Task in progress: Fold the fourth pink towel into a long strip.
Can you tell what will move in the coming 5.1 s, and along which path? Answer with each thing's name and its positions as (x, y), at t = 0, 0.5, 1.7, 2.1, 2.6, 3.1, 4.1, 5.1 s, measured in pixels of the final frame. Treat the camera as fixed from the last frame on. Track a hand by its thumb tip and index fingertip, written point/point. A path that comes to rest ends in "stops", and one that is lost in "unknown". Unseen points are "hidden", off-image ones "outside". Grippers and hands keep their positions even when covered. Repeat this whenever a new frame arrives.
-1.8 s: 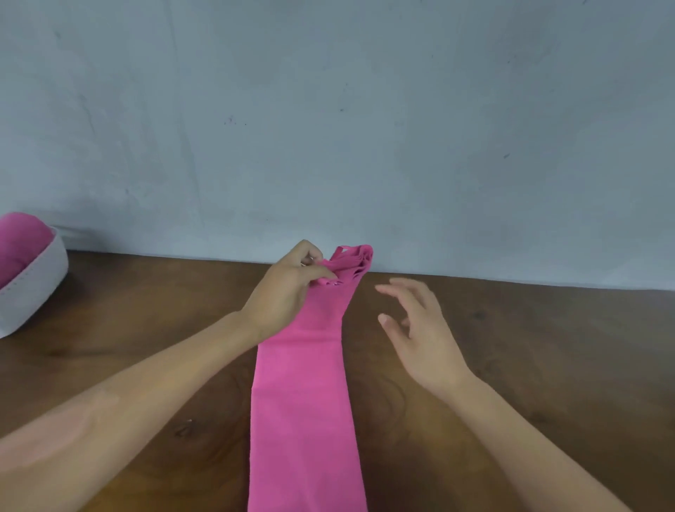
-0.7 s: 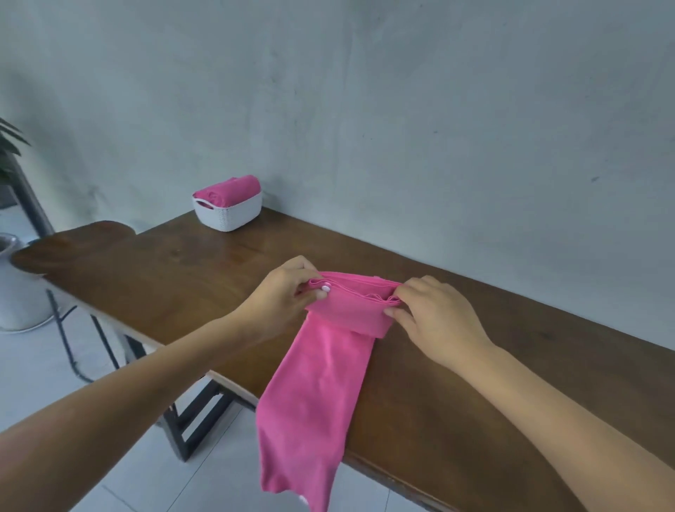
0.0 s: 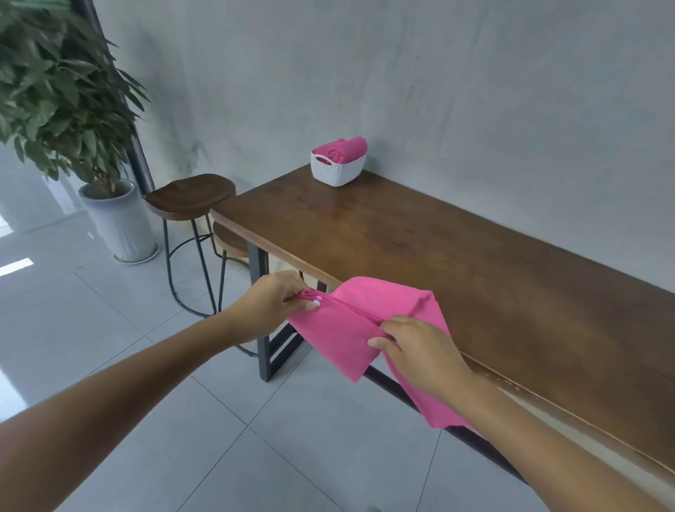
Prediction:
pink towel: (371, 322) (262, 374) (312, 365) (372, 383) (459, 365) (486, 337) (477, 308) (480, 282)
left hand: (315, 300)/(305, 309) (284, 273)/(267, 287) (321, 275)/(319, 268) (385, 284)/(382, 271) (473, 288)/(457, 288) (477, 279)/(472, 279) (478, 239)/(478, 242) (501, 226)/(508, 224)
right hand: (371, 335)/(393, 350) (348, 302)/(370, 313) (392, 302)/(413, 320) (455, 325)/(459, 293) (541, 324)/(537, 327) (539, 305)/(536, 306) (520, 258)/(517, 257) (507, 242)/(521, 234)

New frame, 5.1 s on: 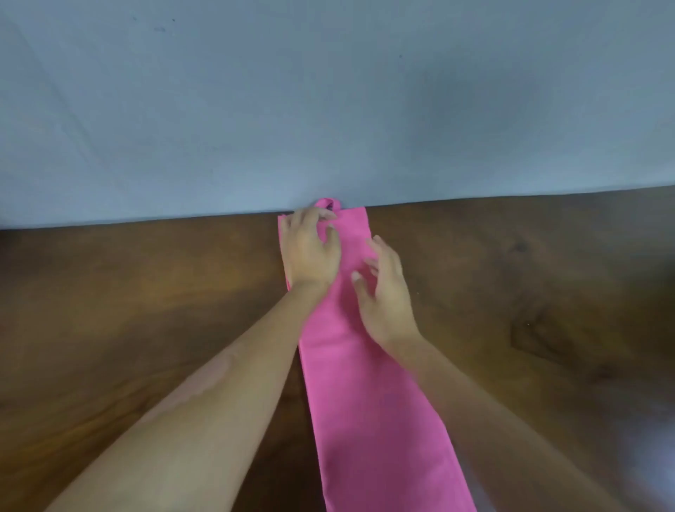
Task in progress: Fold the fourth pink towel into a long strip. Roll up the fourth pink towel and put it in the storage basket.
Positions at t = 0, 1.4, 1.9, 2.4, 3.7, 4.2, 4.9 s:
pink towel: (359, 375) (377, 382) (396, 366) (387, 337) (393, 332) (394, 332) (389, 335)
left hand: (327, 232)/(334, 221) (414, 354)/(407, 300) (419, 326)/(393, 279) (402, 312)/(355, 287) (539, 385)/(554, 375) (519, 405)/(556, 383) (515, 366)/(483, 313)
right hand: (357, 272)/(367, 240) outside (565, 448)/(612, 492) (551, 310)/(576, 322) outside outside (544, 370)/(537, 327)

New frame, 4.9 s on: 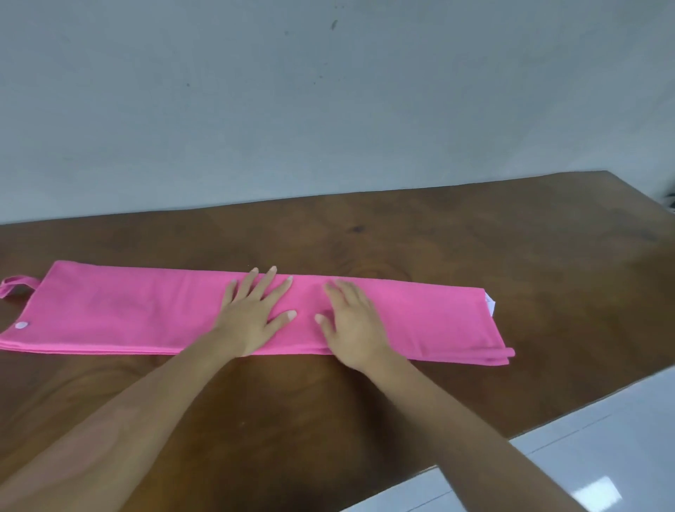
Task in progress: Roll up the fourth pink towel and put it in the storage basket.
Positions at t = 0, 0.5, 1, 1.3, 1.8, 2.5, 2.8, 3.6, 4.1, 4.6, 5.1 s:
pink towel: (258, 314) (258, 314) (258, 314) (258, 314) (258, 314) (258, 314) (253, 316) (263, 322) (293, 336) (297, 336) (305, 335)
left hand: (293, 309)/(290, 275) (289, 309)/(282, 272) (302, 296)/(280, 274) (331, 305)/(301, 285) (387, 364)/(346, 343) (412, 400)/(371, 398) (476, 379)/(445, 367) (505, 340)/(495, 341) (545, 384)/(536, 382) (547, 392)/(548, 388) (566, 403)/(557, 394)
right hand: (322, 312)/(328, 283) (379, 317)/(387, 285) (447, 322)/(440, 288) (446, 322)/(441, 287) (447, 322)/(439, 288) (449, 322)/(438, 289) (455, 294)/(458, 291) (483, 296)/(482, 302) (530, 329)/(519, 330) (533, 331)/(524, 337) (543, 329)/(543, 338)

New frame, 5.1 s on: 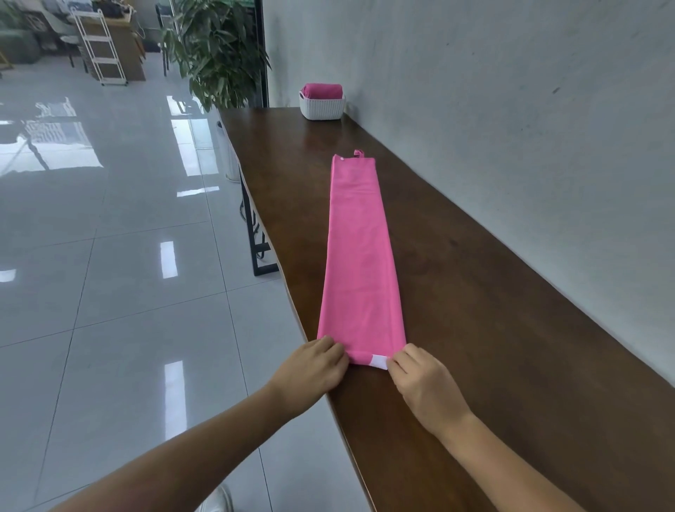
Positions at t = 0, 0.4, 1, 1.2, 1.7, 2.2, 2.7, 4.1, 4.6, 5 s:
pink towel: (360, 248) (360, 249) (359, 252) (360, 251) (359, 248) (359, 257) (359, 258) (359, 260) (358, 269) (357, 263)
left hand: (327, 365)/(336, 369) (332, 364)/(343, 353) (330, 336)/(335, 337) (325, 358)/(333, 354) (337, 335)/(335, 340) (330, 338)/(321, 339) (329, 337)/(328, 333) (331, 325)/(317, 325) (329, 332)/(324, 339) (332, 330)/(328, 322)
right hand: (403, 369)/(395, 376) (400, 368)/(387, 363) (398, 351)/(391, 346) (398, 357)/(395, 356) (396, 345)/(393, 344) (394, 347)/(399, 352) (393, 355)/(390, 345) (392, 346)/(396, 328) (395, 343)/(398, 349) (394, 327)/(400, 336)

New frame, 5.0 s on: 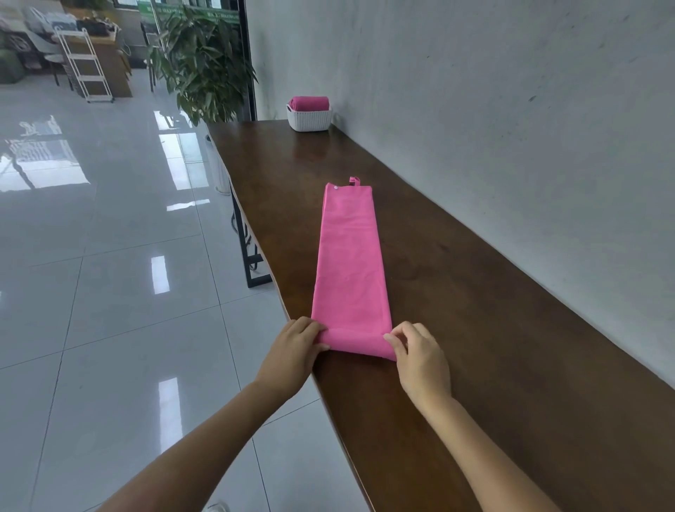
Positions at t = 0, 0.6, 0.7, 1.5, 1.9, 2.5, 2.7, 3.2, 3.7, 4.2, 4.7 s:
pink towel: (350, 271) (349, 285) (349, 284) (348, 274) (349, 270) (348, 259) (348, 255) (344, 248) (337, 255) (335, 251) (323, 254)
left hand: (328, 339)/(323, 331) (320, 341)/(314, 340) (320, 335)/(316, 334) (323, 318)/(309, 328) (318, 316)/(311, 321) (329, 295)/(305, 315) (328, 284)/(303, 302) (327, 285)/(318, 279) (313, 277)/(296, 293) (309, 269)/(309, 276) (294, 265)/(291, 281)
right hand: (389, 333)/(395, 342) (383, 361)/(386, 357) (384, 351)/(390, 351) (381, 320)/(388, 329) (379, 333)/(382, 317) (384, 297)/(388, 307) (383, 287)/(388, 297) (384, 274)/(393, 290) (359, 287)/(371, 310) (361, 268)/(376, 300) (344, 274)/(353, 301)

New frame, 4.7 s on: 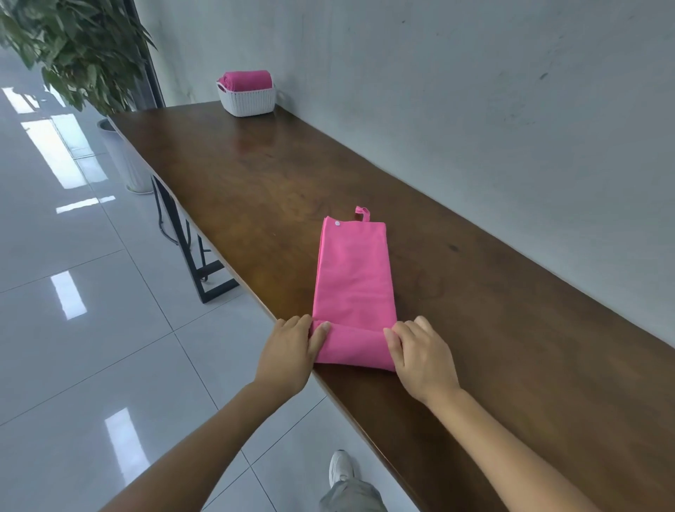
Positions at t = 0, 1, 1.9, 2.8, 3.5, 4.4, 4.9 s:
pink towel: (354, 299) (356, 294) (353, 303) (357, 312) (360, 313) (366, 315) (360, 315)
left hand: (326, 324)/(316, 339) (331, 309)/(324, 313) (327, 302)/(319, 314) (332, 301)/(327, 312) (339, 298)/(331, 307) (357, 292)/(340, 302) (357, 285)/(338, 302)
right hand: (392, 325)/(401, 350) (389, 306)/(394, 328) (385, 302)/(389, 331) (382, 297)/(396, 327) (382, 288)/(394, 321) (384, 284)/(389, 308) (389, 291)/(384, 302)

